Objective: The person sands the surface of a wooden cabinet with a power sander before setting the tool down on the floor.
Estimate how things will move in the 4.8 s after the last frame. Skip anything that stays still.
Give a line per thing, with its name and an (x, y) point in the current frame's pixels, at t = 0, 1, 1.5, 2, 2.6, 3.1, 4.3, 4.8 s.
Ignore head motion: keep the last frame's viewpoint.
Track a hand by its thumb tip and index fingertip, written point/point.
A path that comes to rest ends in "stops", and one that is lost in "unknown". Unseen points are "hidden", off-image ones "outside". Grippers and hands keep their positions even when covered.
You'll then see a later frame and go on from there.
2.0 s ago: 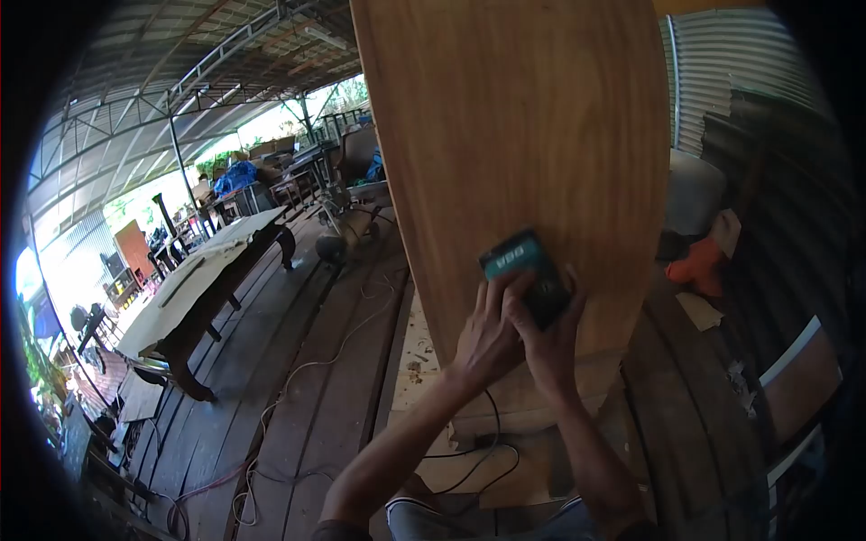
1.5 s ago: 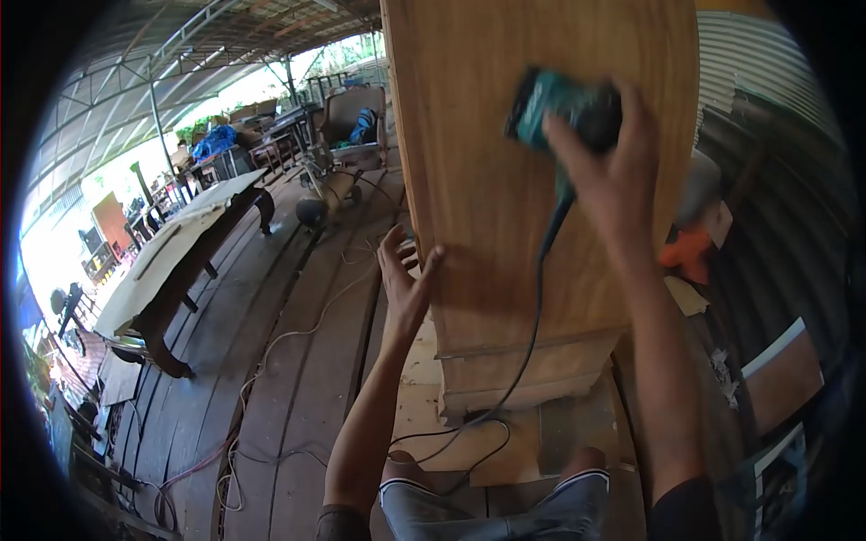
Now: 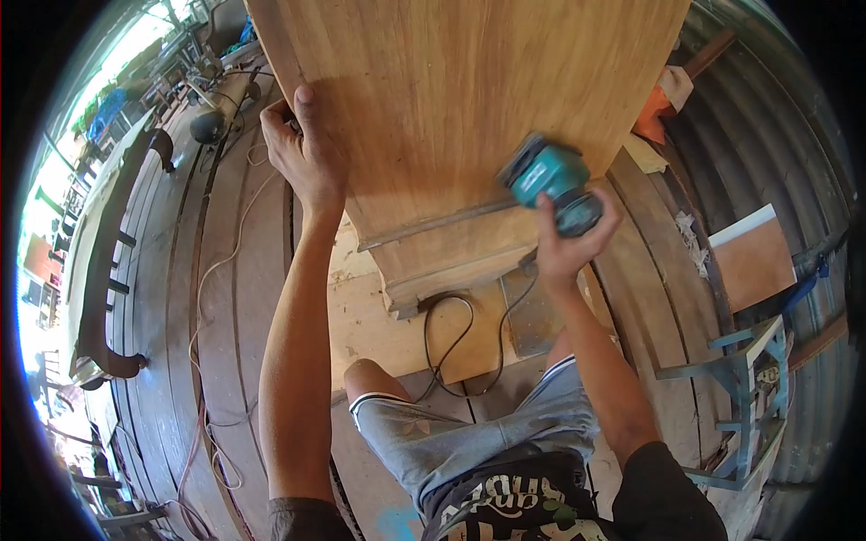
teal corded power sander: (553, 180) (558, 179) (550, 184) (530, 190) (516, 191) (585, 144) (638, 135) (625, 118)
left hand: (304, 86)/(300, 106) (302, 86)/(302, 110) (302, 85)/(303, 109) (301, 88)/(298, 108) (303, 87)/(299, 109) (301, 87)/(301, 111) (284, 96)/(293, 114) (294, 91)/(298, 108)
right hand: (541, 197)/(593, 184) (577, 179)/(603, 199) (574, 185)/(598, 204) (546, 190)/(579, 204) (535, 193)/(566, 208) (613, 141)/(637, 160) (659, 134)/(679, 148) (645, 119)/(672, 132)

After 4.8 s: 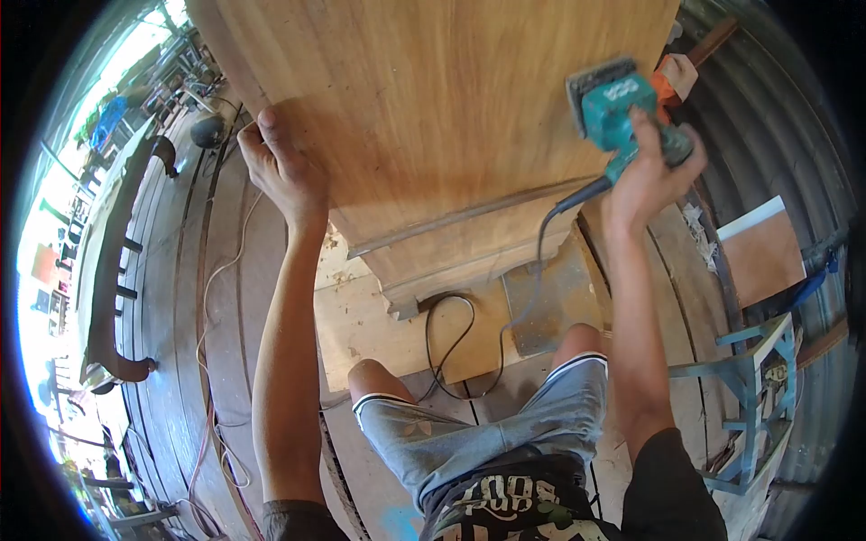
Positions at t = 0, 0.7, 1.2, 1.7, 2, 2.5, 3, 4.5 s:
teal corded power sander: (620, 111) (484, 190) (453, 210) (450, 200) (445, 202) (431, 203) (407, 210) (365, 243)
left hand: (263, 109)/(275, 121) (274, 104)/(278, 120) (275, 98)/(281, 120) (276, 95)/(277, 119) (276, 96)/(278, 121) (277, 98)/(280, 121) (288, 96)/(278, 118) (276, 98)/(280, 121)
right hand: (641, 111)/(672, 124) (475, 219)/(512, 197) (449, 242)/(465, 226) (449, 225)/(473, 206) (445, 227)/(466, 209) (428, 231)/(450, 213) (405, 237)/(425, 218) (362, 270)/(367, 256)

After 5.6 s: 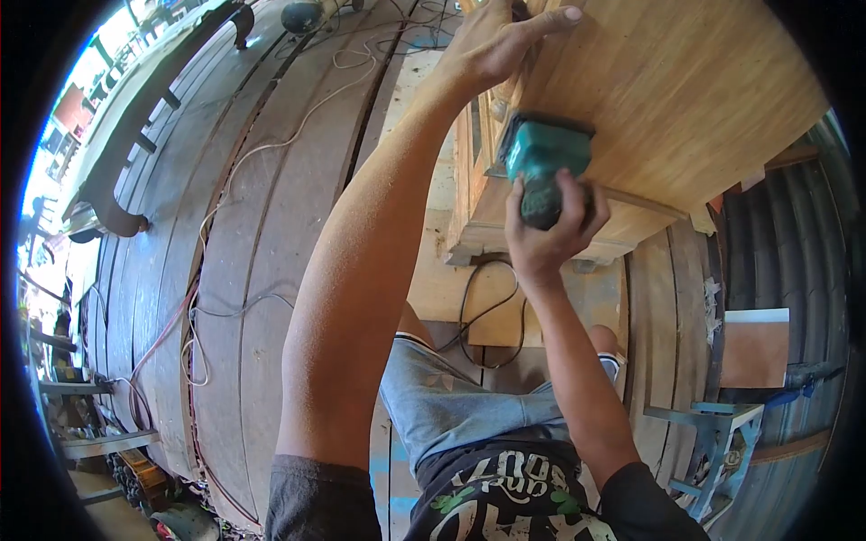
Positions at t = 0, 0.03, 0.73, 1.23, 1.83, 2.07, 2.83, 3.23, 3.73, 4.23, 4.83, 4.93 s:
teal corded power sander: (545, 161) (550, 156) (583, 122) (570, 155) (571, 168) (565, 172) (561, 172) (542, 167) (560, 152) (586, 151) (612, 159) (606, 165)
right hand: (518, 182)/(564, 168) (524, 177)/(573, 162) (556, 140)/(618, 126) (548, 174)/(595, 164) (547, 191)/(590, 182) (540, 191)/(588, 185) (534, 191)/(582, 184) (513, 189)/(556, 179) (533, 168)/(584, 154) (558, 166)/(615, 160) (586, 173)/(641, 168) (578, 181)/(630, 174)

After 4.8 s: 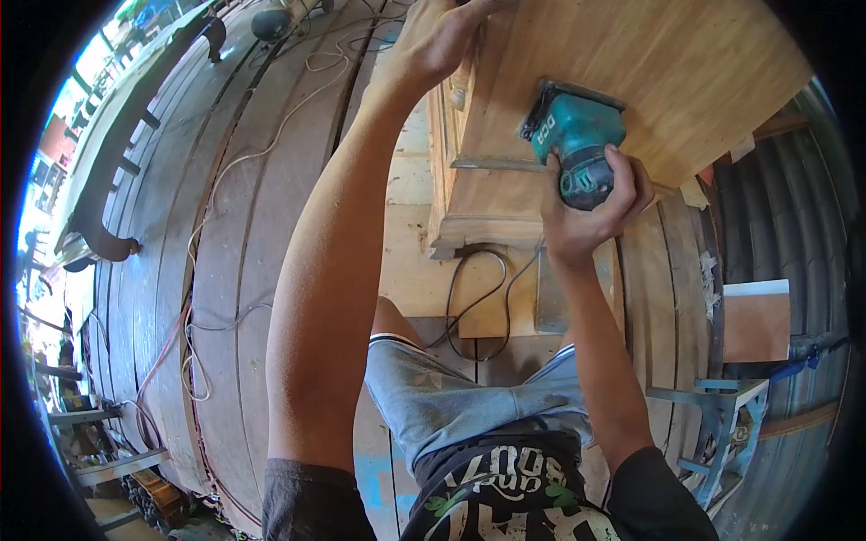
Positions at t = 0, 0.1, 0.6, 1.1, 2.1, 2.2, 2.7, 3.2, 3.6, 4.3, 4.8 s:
teal corded power sander: (579, 138) (573, 144) (565, 162) (606, 134) (597, 168) (599, 165) (620, 142) (620, 162) (654, 136) (632, 165) (619, 173)
right hand: (554, 155)/(611, 144) (545, 165)/(599, 152) (546, 182)/(583, 170) (579, 151)/(637, 140) (573, 184)/(623, 181) (575, 182)/(624, 179) (596, 158)/(652, 153) (597, 176)/(649, 174) (636, 150)/(692, 149) (611, 182)/(659, 178) (596, 189)/(637, 185)

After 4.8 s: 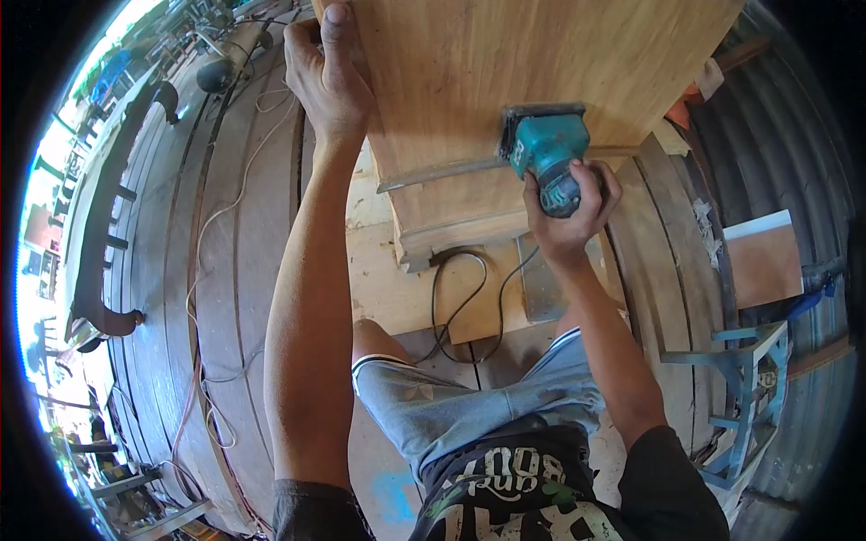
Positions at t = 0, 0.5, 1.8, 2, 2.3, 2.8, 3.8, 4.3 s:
teal corded power sander: (549, 151) (571, 88) outside outside (483, 113) outside (476, 128) (477, 1)
left hand: (322, 10)/(331, 26) (338, 4)/(333, 29) (400, 124)/(339, 94) (411, 153)/(349, 125) (384, 165)/(352, 154) (435, 157)/(428, 156) (503, 195)/(470, 137) (553, 96)/outside
right hand: (532, 174)/(570, 161) (555, 113)/(612, 81) unknown

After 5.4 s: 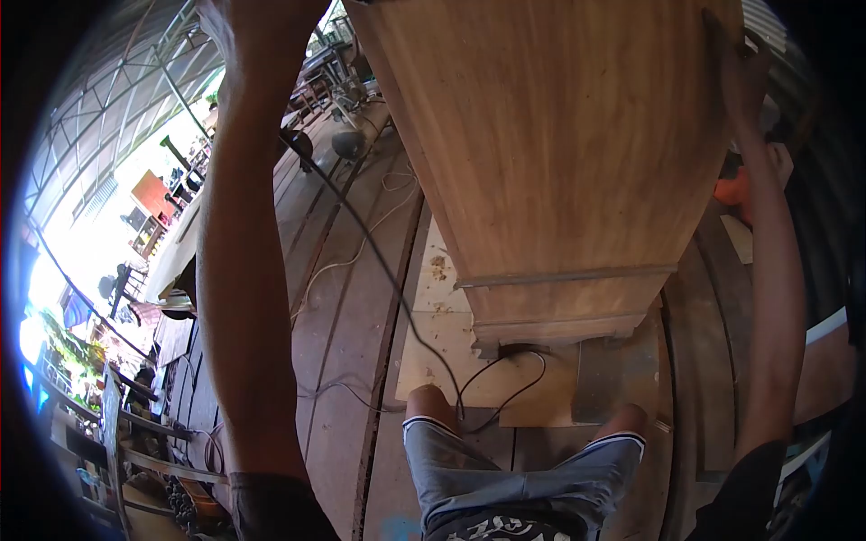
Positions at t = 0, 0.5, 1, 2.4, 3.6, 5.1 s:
teal corded power sander: hidden (437, 207) (411, 106) (464, 275) (448, 270) outside
right hand: (707, 23)/(743, 38) (705, 23)/(731, 44) (712, 28)/(731, 48) (724, 34)/(736, 39) (729, 24)/(726, 58) (708, 28)/(729, 52)

